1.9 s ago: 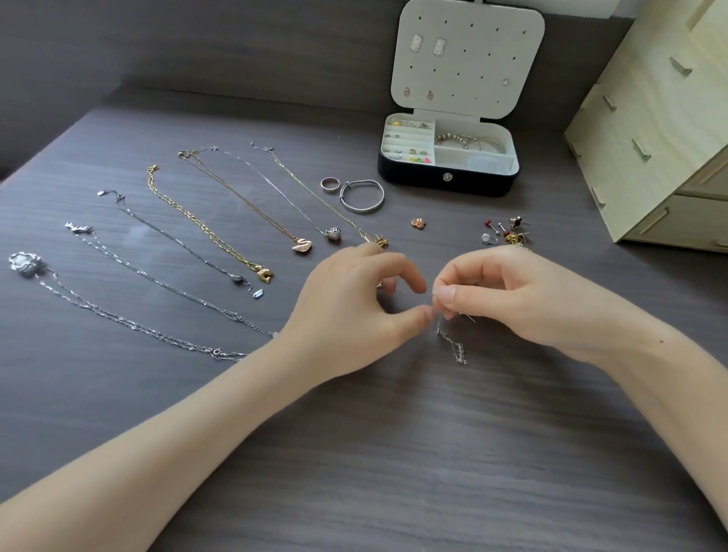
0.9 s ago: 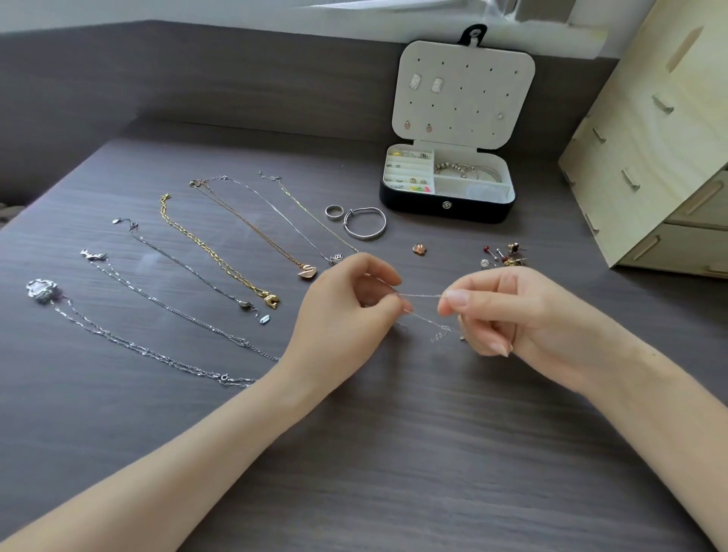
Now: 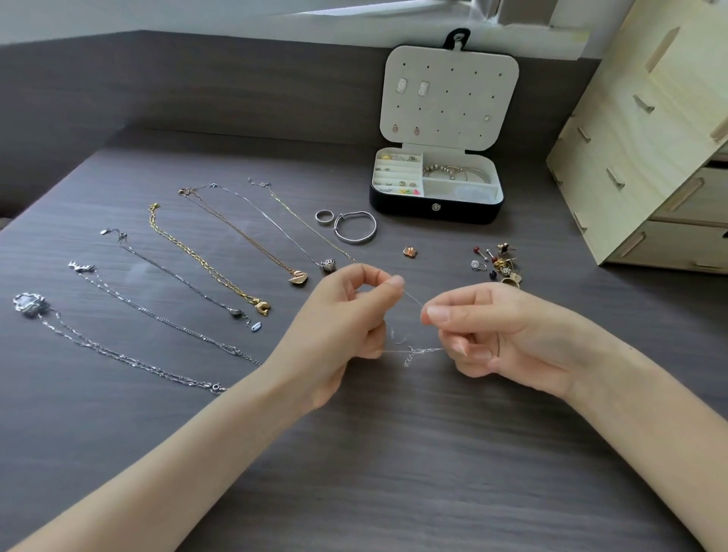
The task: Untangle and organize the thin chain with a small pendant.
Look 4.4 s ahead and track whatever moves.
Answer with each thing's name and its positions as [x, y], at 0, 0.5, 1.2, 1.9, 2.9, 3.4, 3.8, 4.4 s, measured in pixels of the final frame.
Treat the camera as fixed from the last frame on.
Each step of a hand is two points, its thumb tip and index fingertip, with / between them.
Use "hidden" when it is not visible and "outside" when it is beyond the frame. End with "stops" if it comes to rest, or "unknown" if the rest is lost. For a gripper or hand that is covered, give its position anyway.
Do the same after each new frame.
thin silver chain with small beaded pendant: [412, 354] [392, 357] [390, 364] [431, 307] [450, 418] [450, 417] [457, 430] [455, 425]
left hand: [399, 282]/[393, 293] [389, 264]/[396, 325] [366, 248]/[394, 327] [371, 290]/[376, 289] [353, 317]/[358, 337] [345, 310]/[347, 321] [413, 363]/[399, 373] [437, 324]/[430, 330]
right hand: [422, 325]/[424, 333] [432, 304]/[421, 307] [452, 297]/[448, 286] [596, 224]/[585, 198] [626, 385]/[626, 395] [624, 429]/[641, 445] [500, 367]/[516, 342] [453, 332]/[451, 281]

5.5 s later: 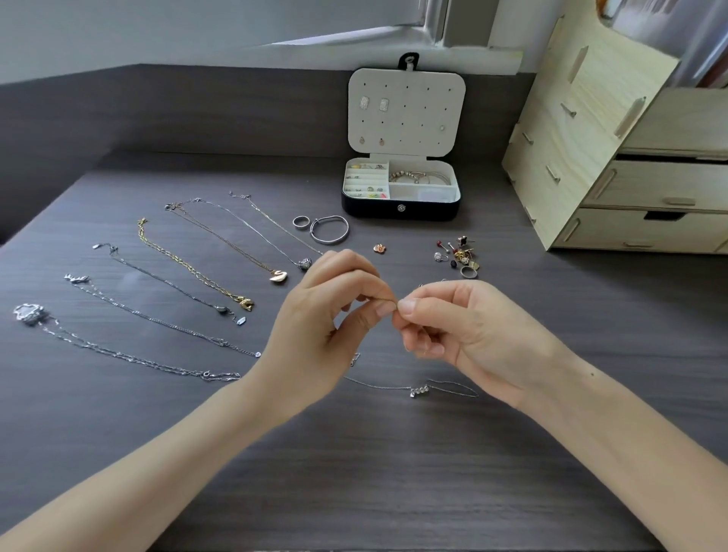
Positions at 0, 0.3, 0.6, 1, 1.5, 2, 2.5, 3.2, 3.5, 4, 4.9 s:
left hand: [389, 289]/[390, 304] [380, 305]/[381, 315] [359, 313]/[363, 312] [369, 303]/[370, 313] [371, 296]/[370, 310] [367, 296]/[371, 312] [374, 298]/[375, 308] [365, 343]/[355, 357] [366, 335]/[358, 348] [391, 324]/[386, 337] [382, 324]/[383, 340]
right hand: [392, 308]/[396, 331] [375, 323]/[387, 338] [376, 338]/[388, 351] [380, 332]/[382, 349] [383, 325]/[382, 345] [391, 319]/[381, 337] [389, 322]/[389, 336] [370, 339]/[379, 355] [378, 331]/[386, 348] [385, 319]/[396, 339] [401, 322]/[405, 340]

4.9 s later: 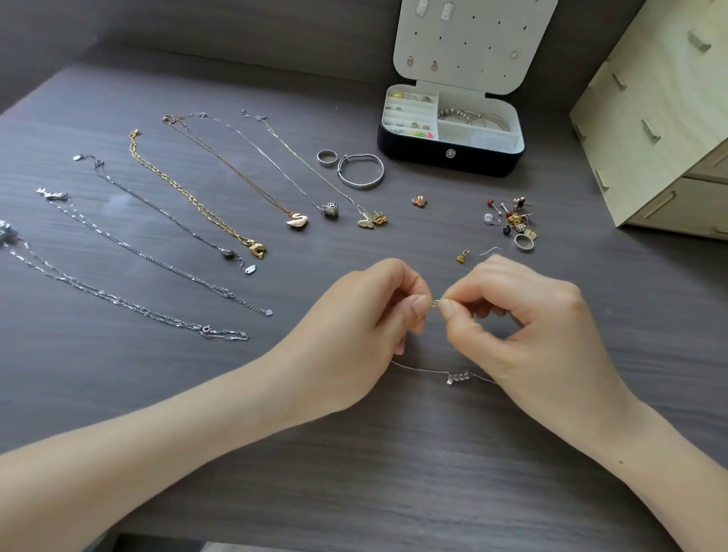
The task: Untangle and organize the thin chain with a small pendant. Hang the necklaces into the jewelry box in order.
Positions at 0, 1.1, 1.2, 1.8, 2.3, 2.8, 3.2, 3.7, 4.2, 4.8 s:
thin silver chain with small beaded pendant: [458, 377] [458, 378] [458, 378] [612, 229] outside outside outside outside [477, 26] [465, 33]
white perforated jewelry box flap: [472, 36] [472, 36] [472, 36] [472, 36] [506, 16] outside [512, 5] outside stops
left hand: [425, 295]/[428, 316] [429, 295]/[429, 313] [435, 293]/[430, 311] [440, 13]/[451, 20] [459, 7]/outside outside [501, 25]/[474, 46] [454, 47]/[442, 46] [439, 53]/[434, 63] [452, 15]/[454, 23]
right hand: [450, 296]/[451, 317] [444, 297]/[441, 324] [442, 299]/[435, 325] outside outside outside outside outside outside outside/[488, 9]

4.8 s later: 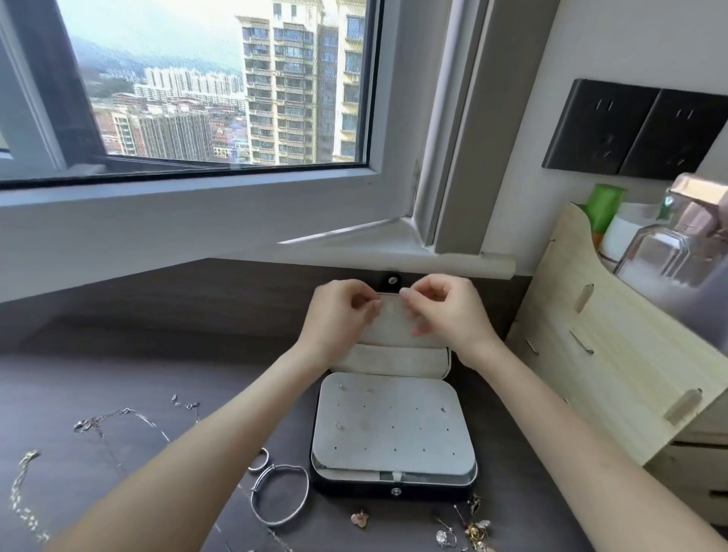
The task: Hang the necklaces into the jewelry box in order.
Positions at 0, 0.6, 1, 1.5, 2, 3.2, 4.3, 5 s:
thin gold necklace with butterfly pendant: [242, 488] [242, 488] [242, 488] [242, 488] outside [247, 411] outside outside
left hand: [376, 301]/[379, 308] [372, 305]/[364, 322] [355, 336]/[373, 311] [326, 350]/[344, 347] [255, 531]/[272, 528] [253, 435]/[262, 428] [263, 385]/[228, 397] [465, 495]/[430, 488]
right hand: [402, 290]/[405, 300] [409, 312]/[410, 326] [403, 305]/[396, 299] [356, 406]/[359, 409] outside [260, 380]/[248, 409] outside outside

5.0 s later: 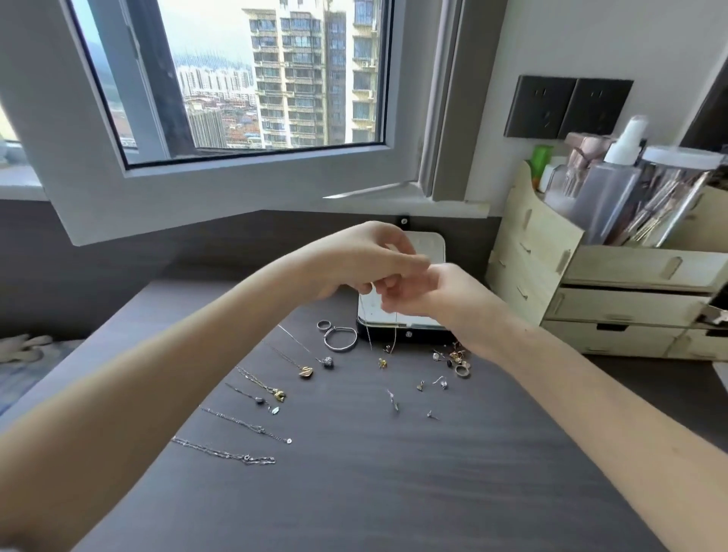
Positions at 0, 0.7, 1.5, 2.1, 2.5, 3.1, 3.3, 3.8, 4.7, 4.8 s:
thin gold necklace with butterfly pendant: [381, 359] [419, 228] [388, 225] [383, 244] [385, 246] stops
left hand: [430, 263]/[418, 269] [391, 162]/[389, 190] [374, 263]/[374, 268] [381, 233]/[380, 238] [379, 242]/[375, 252] [374, 258]/[368, 264] [373, 269]/[367, 274] [379, 264]/[372, 265] [315, 268]/[325, 272] [290, 283]/[302, 282]
right hand: [378, 306]/[372, 298] [408, 137]/[411, 151] [383, 168]/[383, 178] [386, 228]/[381, 236] [396, 235]/[394, 243] [394, 243]/[390, 250] [401, 235]/[391, 227] [421, 269]/[397, 252] [334, 329]/[338, 334] [316, 342]/[323, 345]

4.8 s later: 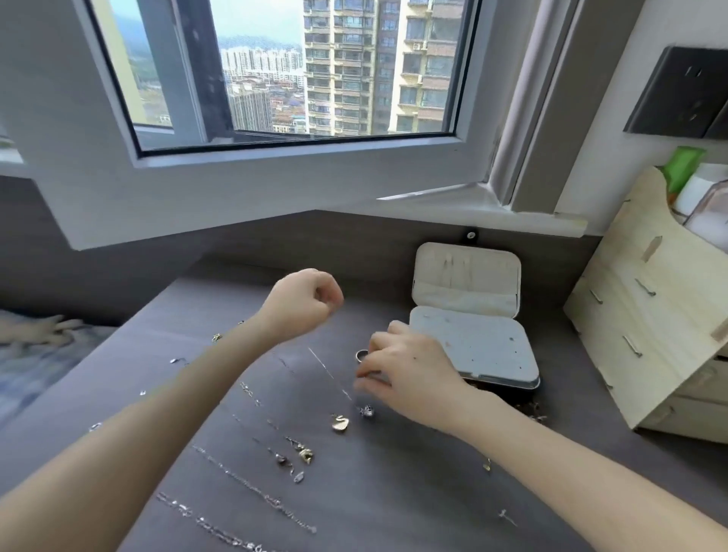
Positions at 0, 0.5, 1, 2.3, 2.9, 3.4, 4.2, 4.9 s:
silver necklace with round ball pendant: [332, 377] [361, 378] [371, 311] [389, 275] [412, 386] [466, 454] [532, 289] [511, 241]
left hand: [328, 303]/[342, 305] [343, 389]/[356, 381] [375, 323]/[386, 319] [346, 312]/[353, 312] [394, 248]/[380, 302] [489, 355]/[496, 323] [540, 127]/[534, 158] [483, 301]/[473, 310]
right hand: [355, 387]/[363, 391] [362, 374]/[367, 378] [370, 314]/[379, 326] [444, 260]/[449, 272] [460, 485]/[472, 497] [445, 458]/[445, 414] [530, 156]/[536, 180] [511, 150]/[515, 162]

